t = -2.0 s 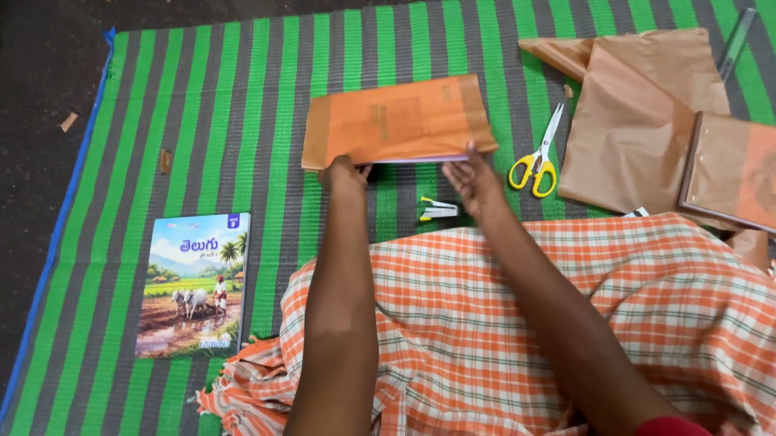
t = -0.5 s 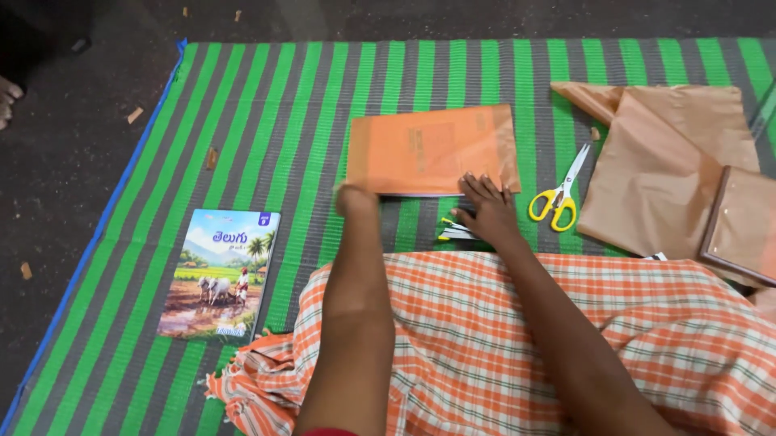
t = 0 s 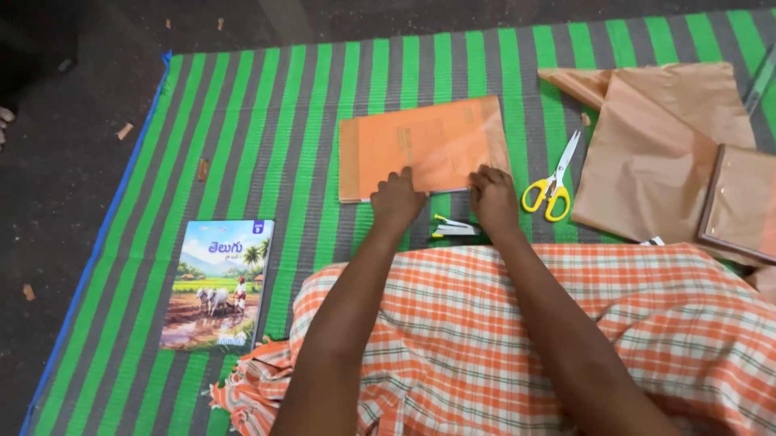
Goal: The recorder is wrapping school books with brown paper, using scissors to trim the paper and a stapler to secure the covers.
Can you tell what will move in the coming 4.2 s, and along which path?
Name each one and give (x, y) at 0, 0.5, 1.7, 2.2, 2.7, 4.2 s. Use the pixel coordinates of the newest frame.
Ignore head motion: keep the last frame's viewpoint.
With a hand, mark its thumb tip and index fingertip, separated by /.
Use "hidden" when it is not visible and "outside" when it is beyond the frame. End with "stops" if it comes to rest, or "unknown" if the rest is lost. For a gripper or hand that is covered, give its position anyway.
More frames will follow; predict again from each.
orange book wrapped in brown paper: (422, 148) (422, 138) (428, 81) (478, 147) (473, 141) (455, 120)
left hand: (416, 183)/(392, 169) (405, 162)/(404, 172) (397, 149)/(402, 168) (431, 169)/(424, 160) (428, 175)/(421, 164) (501, 175)/(492, 145)
right hand: (471, 187)/(471, 175) (444, 204)/(444, 191) (453, 95)/(457, 76) (531, 171)/(535, 167) (525, 171)/(533, 165) (503, 159)/(504, 155)

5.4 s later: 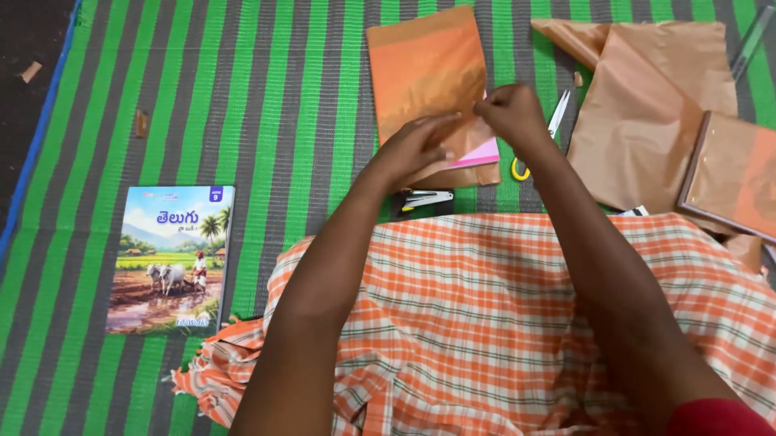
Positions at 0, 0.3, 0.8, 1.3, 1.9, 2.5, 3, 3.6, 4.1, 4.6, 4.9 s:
orange book wrapped in brown paper: (430, 97) (448, 89) (473, 87) (459, 92) (448, 86) (443, 66) (443, 64) (463, 63) (455, 76) (465, 81) (465, 82)
yellow-handled scissors: (549, 133) (549, 133) (549, 133) (549, 133) (549, 133) (541, 128) (535, 124) (448, 184) (430, 202) (437, 191) (441, 190)
left hand: (454, 152)/(459, 114) (427, 152)/(420, 108) (426, 177)/(436, 121) (431, 180)/(428, 132) (429, 147)/(421, 153) (404, 133)/(411, 120) (415, 143)/(420, 115) (434, 135)/(433, 121) (431, 142)/(431, 122) (432, 150)/(430, 131) (435, 151)/(428, 128)
right hand: (475, 110)/(485, 117) (500, 82)/(506, 97) (486, 69)/(498, 88) (533, 137)/(558, 130) (525, 118)/(532, 126) (552, 100)/(558, 90) (537, 141)/(555, 130) (464, 156)/(453, 198) (448, 176)/(432, 210) (446, 173)/(438, 197) (449, 166)/(440, 191)

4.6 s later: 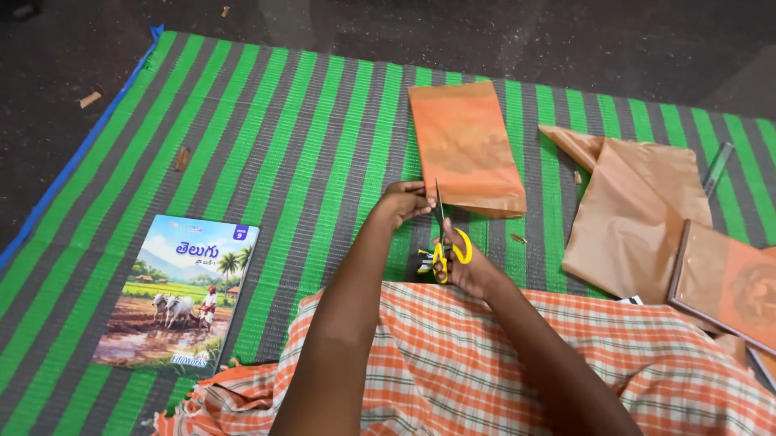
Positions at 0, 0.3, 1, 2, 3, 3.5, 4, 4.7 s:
orange book wrapped in brown paper: (466, 148) (467, 149) (468, 143) (450, 149) (447, 140) (446, 142) (453, 143) (451, 150)
yellow-handled scissors: (444, 234) (445, 233) (464, 220) (464, 196) (471, 234) (465, 238) (446, 241) (458, 248)
left hand: (430, 202)/(428, 186) (434, 202)/(428, 183) (407, 198)/(399, 185) (410, 203)/(406, 210) (420, 185)/(423, 173) (427, 193)/(429, 172) (425, 201)/(413, 173) (427, 199)/(422, 201)
right hand: (448, 221)/(436, 242) (451, 215)/(438, 237) (472, 212)/(459, 222) (462, 189)/(454, 203) (469, 222)/(465, 257) (466, 222)/(450, 260) (452, 225)/(439, 246) (460, 240)/(452, 261)

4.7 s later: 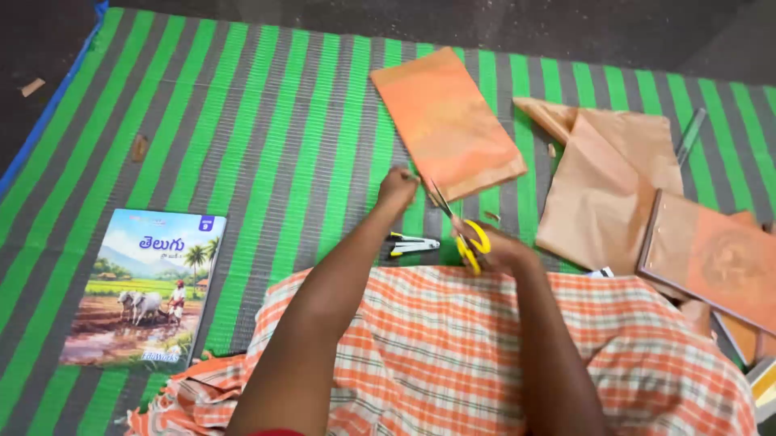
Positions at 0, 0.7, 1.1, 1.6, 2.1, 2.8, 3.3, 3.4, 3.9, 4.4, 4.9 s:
orange book wrapped in brown paper: (446, 124) (435, 114) (433, 113) (434, 115) (433, 121) (428, 103) (450, 110) (456, 120) (452, 126) (453, 124) (463, 125)
yellow-handled scissors: (457, 224) (460, 210) (461, 218) (450, 214) (458, 222) (497, 120) (491, 185) (503, 206) (461, 239) (462, 235) (450, 224)
left hand: (424, 176)/(419, 178) (420, 184)/(419, 190) (413, 180)/(410, 191) (421, 186)/(420, 199) (398, 164)/(389, 169) (408, 152)/(394, 157) (425, 163)/(428, 154) (428, 176)/(430, 162) (429, 189)/(430, 168) (428, 190)/(430, 170) (425, 198)/(409, 155)
right hand: (458, 215)/(451, 238) (468, 194)/(452, 226) (469, 201)/(455, 241) (451, 202)/(443, 230) (455, 219)/(455, 243) (490, 132)/(500, 120) (489, 185)/(490, 200) (503, 197)/(494, 224) (470, 221)/(450, 253) (468, 220)/(450, 254) (451, 210)/(436, 242)

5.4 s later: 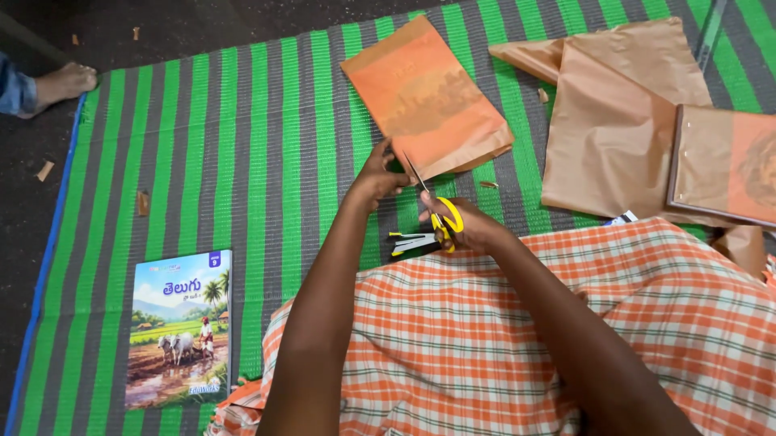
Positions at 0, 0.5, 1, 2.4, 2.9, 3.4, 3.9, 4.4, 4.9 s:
orange book wrapped in brown paper: (426, 99) (420, 100) (418, 104) (417, 108) (419, 113) (413, 115) stops
yellow-handled scissors: (433, 202) (430, 202) (424, 203) (420, 204) (418, 202) (416, 201) stops
left hand: (412, 184)/(387, 137) (409, 184)/(385, 137) (406, 187)/(382, 141) (402, 192)/(360, 151) (403, 195)/(366, 149) (404, 183)/(407, 186) (409, 187)/(409, 191) (410, 189)/(404, 191) (408, 179)/(404, 185)
right hand: (425, 191)/(422, 221) (421, 193)/(421, 221) (417, 197)/(417, 222) (412, 197)/(410, 219) (411, 197)/(405, 214) (411, 193)/(405, 208) (414, 192)/(407, 208) (413, 190)/(403, 198) (412, 190)/(401, 198)

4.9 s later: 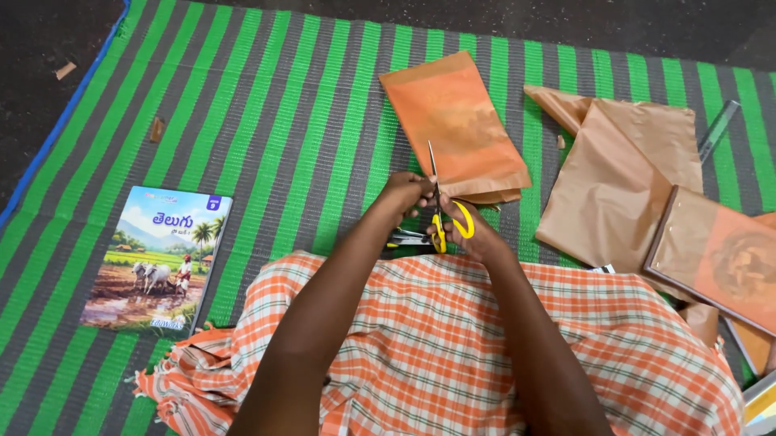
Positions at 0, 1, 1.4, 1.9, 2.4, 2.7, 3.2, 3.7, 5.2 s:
orange book wrapped in brown paper: (453, 128) (461, 112) (461, 115) (461, 116) (465, 109) (465, 104) (461, 115) (469, 110) (468, 125)
yellow-handled scissors: (440, 203) (430, 222) (432, 218) (441, 212) (443, 212) (447, 212) (449, 211) (464, 219) (451, 211)
left hand: (435, 184)/(430, 189) (416, 166)/(415, 167) (416, 166)/(414, 171) (416, 168)/(415, 174) (414, 171)/(412, 175) (414, 170)/(413, 174) (417, 174)/(415, 177) (426, 164)/(425, 173) (421, 162)/(418, 172)
right hand: (445, 195)/(428, 200) (421, 226)/(418, 218) (423, 222)/(420, 222) (436, 216)/(429, 218) (440, 219)/(431, 220) (441, 216)/(437, 221) (440, 216)/(447, 221) (470, 215)/(448, 225) (469, 191)/(429, 232)

